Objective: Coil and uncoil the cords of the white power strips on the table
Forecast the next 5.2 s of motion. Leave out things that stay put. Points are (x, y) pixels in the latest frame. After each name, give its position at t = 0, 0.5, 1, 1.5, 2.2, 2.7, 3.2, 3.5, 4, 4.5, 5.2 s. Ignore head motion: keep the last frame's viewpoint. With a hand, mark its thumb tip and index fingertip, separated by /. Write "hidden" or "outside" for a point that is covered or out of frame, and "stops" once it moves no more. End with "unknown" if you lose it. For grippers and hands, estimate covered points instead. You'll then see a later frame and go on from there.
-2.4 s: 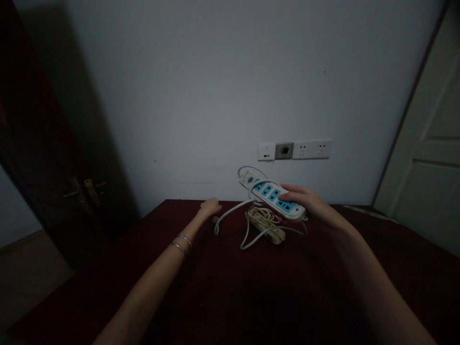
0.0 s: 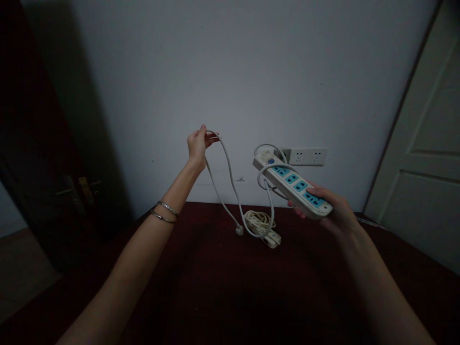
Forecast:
white power strip with blue sockets and cord: (292, 184) (280, 188) (275, 190) (269, 193) (265, 196) (282, 196) (277, 193) (267, 193) (266, 197) (269, 203) (275, 198)
left hand: (205, 122)/(210, 133) (221, 158)/(221, 167) (220, 205)/(218, 207) (232, 210)/(235, 214) (245, 198)/(247, 200) (251, 209)/(249, 218) (231, 215)/(232, 219) (241, 221)/(243, 216) (243, 202)/(245, 206) (238, 214)/(247, 206) (225, 208)/(230, 215)
right hand: (304, 190)/(289, 181) (292, 192)/(278, 184) (285, 194)/(273, 186) (277, 197)/(270, 192) (268, 204)/(271, 189) (286, 206)/(285, 200) (282, 201)/(279, 197) (272, 200)/(267, 193) (267, 209)/(262, 203) (264, 210)/(259, 206) (268, 206)/(267, 201)

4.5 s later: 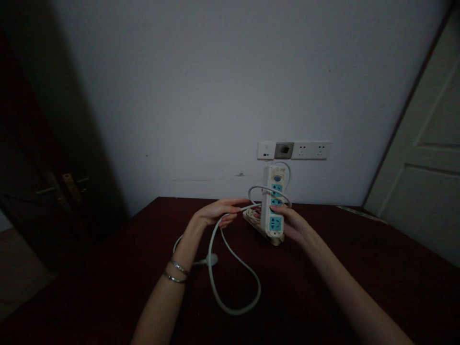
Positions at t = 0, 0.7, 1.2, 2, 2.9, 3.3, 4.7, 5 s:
white power strip with blue sockets and cord: (275, 201) (281, 195) (263, 207) (272, 195) (275, 231) (262, 225) (273, 245) (266, 221)
left hand: (241, 213)/(250, 204) (227, 207)/(231, 213) (250, 212)/(248, 219) (247, 206)/(247, 209) (223, 200)/(213, 207) (232, 192)/(235, 198) (234, 208)/(226, 215) (232, 197)/(235, 203)
right hand: (269, 209)/(263, 205) (274, 204)/(272, 199) (257, 217)/(254, 209) (269, 199)/(267, 193) (284, 232)/(261, 210) (259, 223)/(256, 206) (284, 238)/(266, 231) (268, 214)/(266, 210)

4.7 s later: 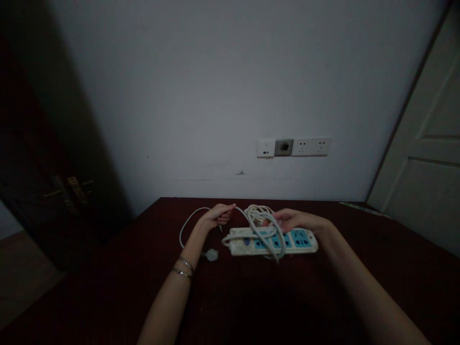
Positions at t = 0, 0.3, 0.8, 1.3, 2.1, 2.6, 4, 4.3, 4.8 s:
white power strip with blue sockets and cord: (274, 241) (266, 218) (269, 193) (262, 192) (262, 189) (258, 193) (254, 196) stops
left hand: (235, 206)/(227, 213) (232, 195)/(236, 202) (241, 211)/(244, 211) (222, 221)/(223, 204) (199, 272)/(202, 268) (240, 198)/(243, 200) (249, 198)/(242, 191) (249, 200)/(240, 192) (239, 192)/(236, 181)
right hand: (284, 234)/(266, 228) (268, 211)/(267, 207) (273, 193)/(271, 190) (266, 195)/(262, 191) (266, 193)/(266, 183) (261, 197)/(262, 187) stops

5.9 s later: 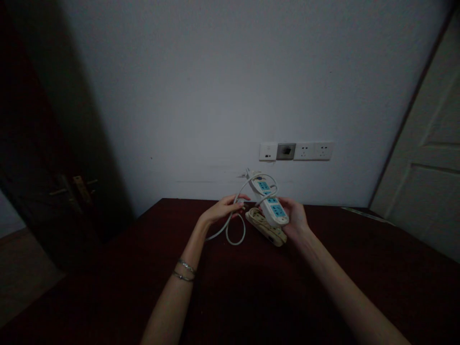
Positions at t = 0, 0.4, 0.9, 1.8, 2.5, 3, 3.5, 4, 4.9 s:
white power strip with blue sockets and cord: (269, 198) (272, 199) (282, 197) (279, 197) (282, 204) (268, 230) (266, 205) stops
left hand: (246, 206)/(250, 201) (259, 223)/(266, 218) (242, 218)/(247, 212) (221, 236)/(223, 233) (242, 226)/(238, 232) (243, 208)/(247, 202) (257, 217)/(252, 217) (259, 220)/(255, 229) (222, 254)/(225, 240)
right hand: (277, 196)/(269, 197) (273, 192)/(267, 196) (292, 195)/(281, 194) (285, 190)/(276, 191) (295, 202)/(283, 199) (266, 227)/(260, 223) (265, 202)/(263, 200) (254, 207)/(258, 204) (257, 208)/(261, 204)

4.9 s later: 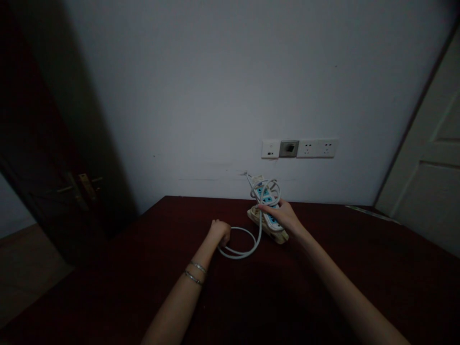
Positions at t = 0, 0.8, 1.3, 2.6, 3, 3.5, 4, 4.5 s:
white power strip with blue sockets and cord: (267, 203) (266, 206) (260, 210) (254, 214) (254, 217) (256, 223) (257, 218) (254, 212)
left hand: (224, 251)/(227, 237) (235, 206)/(234, 198) (259, 204)/(256, 200) (252, 204)/(246, 196) (250, 201)/(243, 199) (250, 205)/(245, 205) (253, 211)/(249, 198) (245, 200)/(245, 186)

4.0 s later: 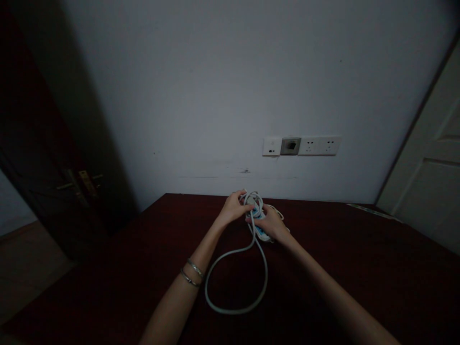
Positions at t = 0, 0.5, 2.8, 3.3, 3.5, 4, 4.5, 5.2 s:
white power strip with blue sockets and cord: (257, 216) (255, 210) (297, 234) (347, 238) (332, 229) (299, 194) (292, 190) (306, 175)
left hand: (254, 208)/(250, 196) (246, 198)/(246, 184) unknown
right hand: (250, 218)/(252, 207) (250, 215)/(255, 201) (306, 239)/(290, 233) (353, 233)/(329, 224) (343, 234)/(319, 223) (300, 200)/(292, 190) (294, 201)/(290, 186) (303, 185)/(315, 168)

